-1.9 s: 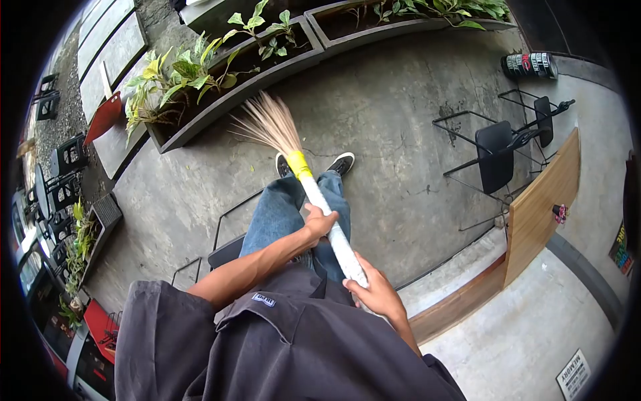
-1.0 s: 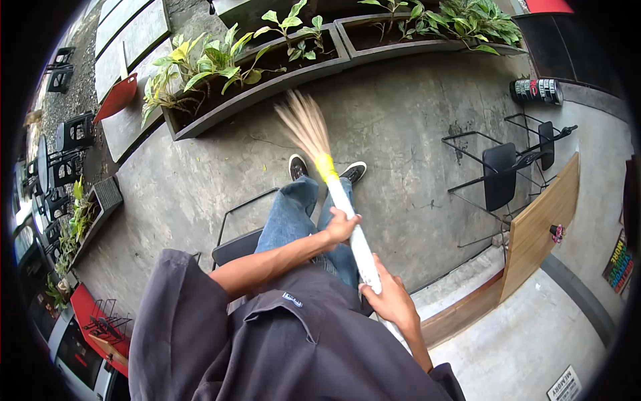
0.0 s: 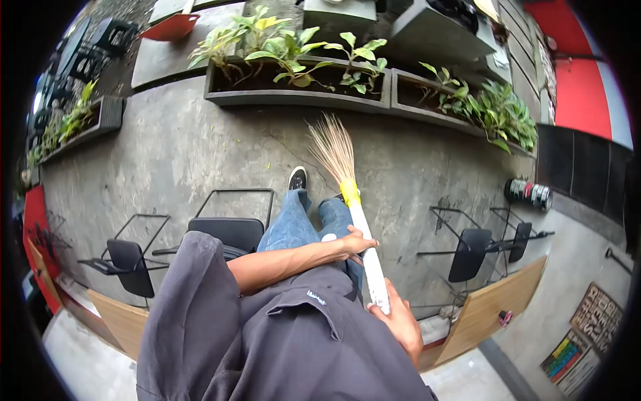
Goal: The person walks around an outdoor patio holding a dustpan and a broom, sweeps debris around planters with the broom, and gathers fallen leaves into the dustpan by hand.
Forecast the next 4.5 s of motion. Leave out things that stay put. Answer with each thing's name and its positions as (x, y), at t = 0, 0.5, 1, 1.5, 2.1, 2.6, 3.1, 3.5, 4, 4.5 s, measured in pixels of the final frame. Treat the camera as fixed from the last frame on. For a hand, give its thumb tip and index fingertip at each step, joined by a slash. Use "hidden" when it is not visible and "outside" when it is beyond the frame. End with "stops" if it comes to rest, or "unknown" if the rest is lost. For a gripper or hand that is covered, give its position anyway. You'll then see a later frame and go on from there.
stick broom with white handle and yellow collar: (357, 213) (344, 187) (330, 179) (243, 199) (233, 132) (222, 104) (218, 115) (221, 138) (158, 142) (134, 129)
left hand: (379, 242)/(347, 227) (379, 195)/(366, 195) (344, 149)/(354, 151) (263, 161)/(272, 160) (244, 108)/(253, 101) (246, 88)/(255, 82) (234, 96)/(245, 99) (240, 102)/(256, 105) (175, 114)/(192, 118) (150, 98)/(167, 100)
right hand: (372, 307)/(389, 279) (423, 249)/(416, 221) (396, 151)/(374, 146) (297, 216)/(279, 187) (247, 144)/(234, 123) (280, 43)/(247, 49) (251, 57)/(231, 68) (229, 74)/(219, 79) (148, 86)/(145, 95) (112, 56)/(116, 68)

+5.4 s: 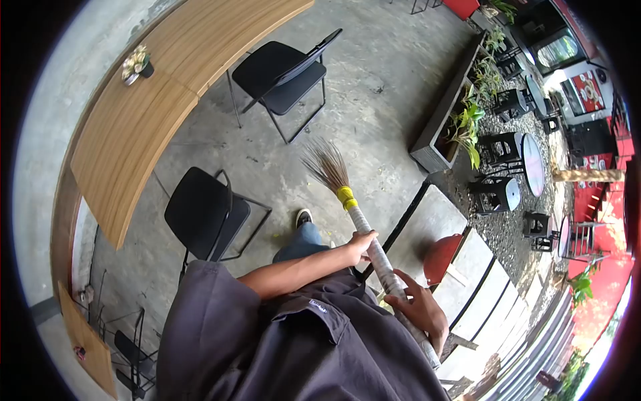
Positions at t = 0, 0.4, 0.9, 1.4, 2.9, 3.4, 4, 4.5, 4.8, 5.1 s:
stick broom with white handle and yellow collar: (358, 217) (379, 159) (414, 67) (401, 16) outside outside outside outside outside outside
left hand: (378, 233)/(370, 237) (392, 190)/(387, 196) (424, 91)/(423, 96) (409, 34)/(406, 36) outside outside outside outside outside outside
right hand: (386, 299)/(399, 271) (408, 235)/(414, 218) (459, 100)/(453, 100) (442, 29)/(438, 32) outside outside outside outside outside outside

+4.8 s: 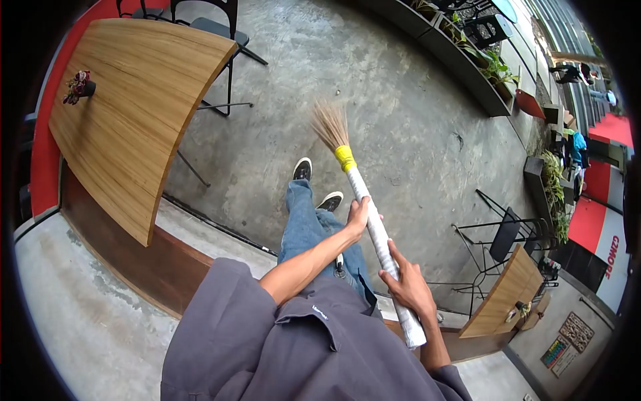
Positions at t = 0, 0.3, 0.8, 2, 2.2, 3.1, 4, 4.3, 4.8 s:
stick broom with white handle and yellow collar: (355, 178) (318, 155) (398, 140) (474, 118) (498, 104) outside outside outside outside
left hand: (366, 195)/(369, 203) (336, 170)/(332, 180) (410, 166)/(400, 172) (474, 139)/(473, 149) (508, 128)/(505, 141) outside outside outside/(400, 8) (438, 12)/(422, 21)
right hand: (383, 273)/(393, 241) (359, 244)/(366, 213) (424, 226)/(434, 201) (520, 148)/(515, 138) (549, 128)/(542, 121) outside outside outside outside

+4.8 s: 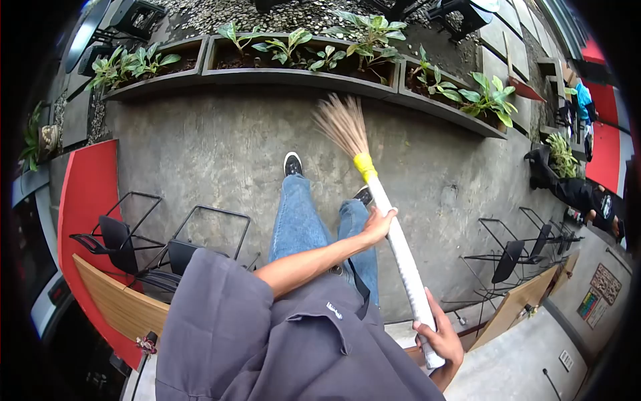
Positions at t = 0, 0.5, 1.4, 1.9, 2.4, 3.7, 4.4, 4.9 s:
stick broom with white handle and yellow collar: (376, 188) (427, 227) (473, 199) (516, 210) (477, 218) (481, 277) (506, 275) (528, 262)
left hand: (394, 211)/(377, 211) (429, 236)/(420, 238) (467, 206)/(453, 210) (515, 225)/(502, 226) (462, 215)/(455, 221) (474, 268)/(473, 268) (502, 269)/(500, 271) (524, 258)/(521, 262)
right hand: (416, 328)/(426, 292) (459, 309)/(462, 287) (505, 271)/(502, 254) (538, 284)/(535, 270) (512, 260)/(505, 245) (512, 301)/(511, 290) (531, 307)/(530, 295) (545, 297)/(546, 287)

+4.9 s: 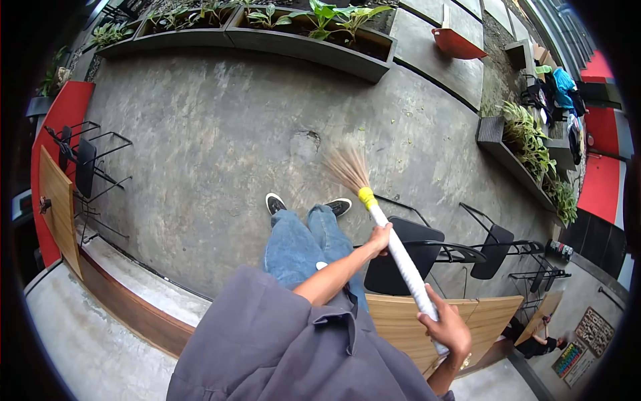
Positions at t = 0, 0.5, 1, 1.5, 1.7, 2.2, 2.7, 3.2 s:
stick broom with white handle and yellow collar: (378, 215) (379, 172) (421, 140) (473, 89) (511, 84) (553, 75) (535, 51) (537, 39)
left hand: (391, 223)/(389, 236) (388, 186)/(375, 195) (441, 172)/(436, 192) (466, 122)/(467, 136) (486, 108)/(489, 121) (523, 106)/(520, 117) (506, 40)/(502, 45) outside
right hand: (421, 316)/(429, 287) (437, 274)/(441, 246) (493, 270)/(491, 238) (597, 178)/(571, 168) (605, 133)/(593, 136) (593, 125)/(588, 124) (587, 91)/(587, 95) (572, 65)/(572, 68)

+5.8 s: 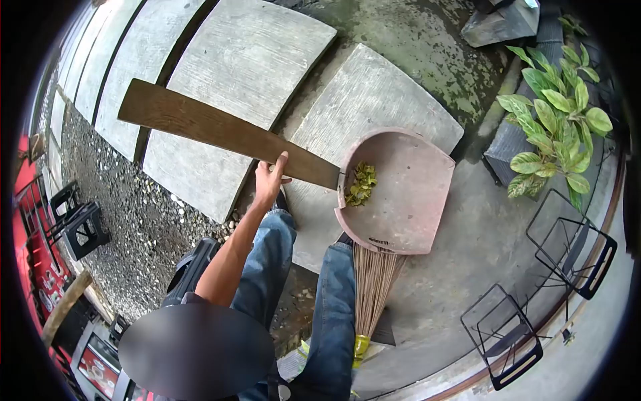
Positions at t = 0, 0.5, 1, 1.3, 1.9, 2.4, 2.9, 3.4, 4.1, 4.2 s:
stick broom with white handle and yellow collar: hidden hidden hidden (350, 360) (335, 374) (365, 385) (516, 313) (521, 300) (491, 342) (490, 330)
red dustpan with wooden handle: hidden hidden hidden (391, 150) (387, 146) (397, 178) (427, 227) (440, 235) (425, 227) (423, 226)

